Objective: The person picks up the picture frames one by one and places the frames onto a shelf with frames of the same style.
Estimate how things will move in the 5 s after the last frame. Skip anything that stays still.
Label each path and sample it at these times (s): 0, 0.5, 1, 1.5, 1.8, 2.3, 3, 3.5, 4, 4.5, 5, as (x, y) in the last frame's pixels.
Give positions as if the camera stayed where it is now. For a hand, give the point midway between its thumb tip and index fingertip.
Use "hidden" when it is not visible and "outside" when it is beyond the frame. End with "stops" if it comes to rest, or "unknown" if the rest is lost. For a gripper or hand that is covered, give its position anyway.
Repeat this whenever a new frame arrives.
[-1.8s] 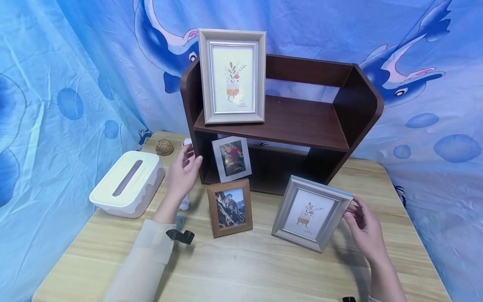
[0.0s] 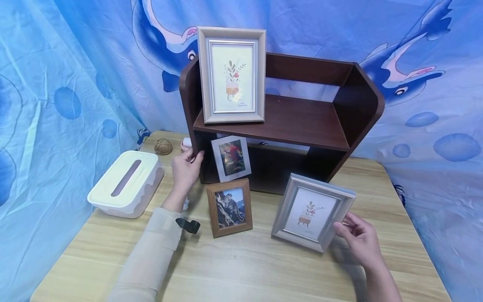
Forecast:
large silver picture frame with plant print: (312, 213) (316, 208) (324, 200) (335, 187) (340, 174) (341, 147) (333, 103) (329, 85) (327, 73) (318, 79) (318, 78)
right hand: (333, 219) (340, 215) (352, 207) (368, 194) (376, 180) (379, 154) (366, 106) (355, 86) (350, 74) (343, 75) (345, 73)

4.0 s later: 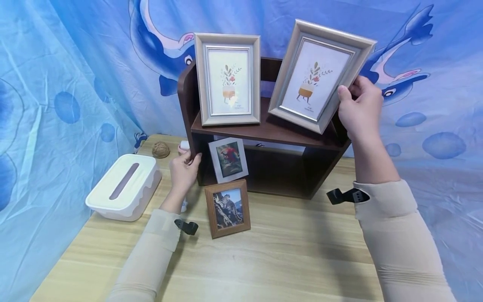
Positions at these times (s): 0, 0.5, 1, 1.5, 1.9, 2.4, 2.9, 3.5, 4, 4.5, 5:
large silver picture frame with plant print: (318, 76) (311, 82) (311, 81) (311, 83) stops
right hand: (340, 77) (334, 78) (335, 76) (335, 78) (338, 75) (343, 73) (351, 80) (350, 115) (345, 145) (341, 162) (335, 168)

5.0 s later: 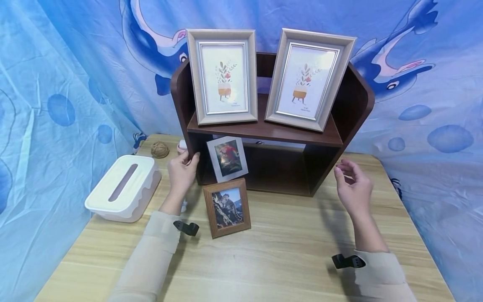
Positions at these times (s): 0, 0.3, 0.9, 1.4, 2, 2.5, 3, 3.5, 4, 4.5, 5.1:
small brown wooden picture frame: (227, 208) (227, 208) (227, 208) (227, 208) (227, 208) (228, 207) (227, 208) (231, 206) (244, 199) (258, 190) (269, 178)
left hand: (191, 152) (190, 156) (186, 172) (194, 186) (203, 200) (211, 209) (209, 213) (211, 209) (223, 199) (238, 189) (251, 177)
right hand: (336, 166) (335, 165) (327, 162) (323, 160) (321, 168) stops

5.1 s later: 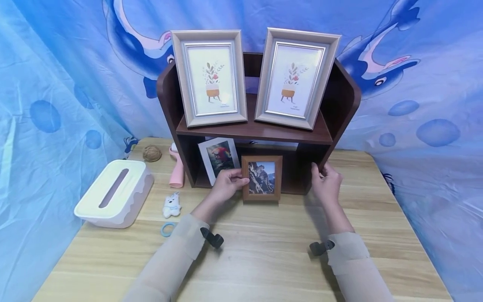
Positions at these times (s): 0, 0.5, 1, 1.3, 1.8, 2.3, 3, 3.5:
small brown wooden picture frame: (262, 178) (267, 170) (274, 163) stops
left hand: (244, 177) (249, 170) (257, 162) (261, 157) (261, 156) (261, 157) (257, 166) (247, 166)

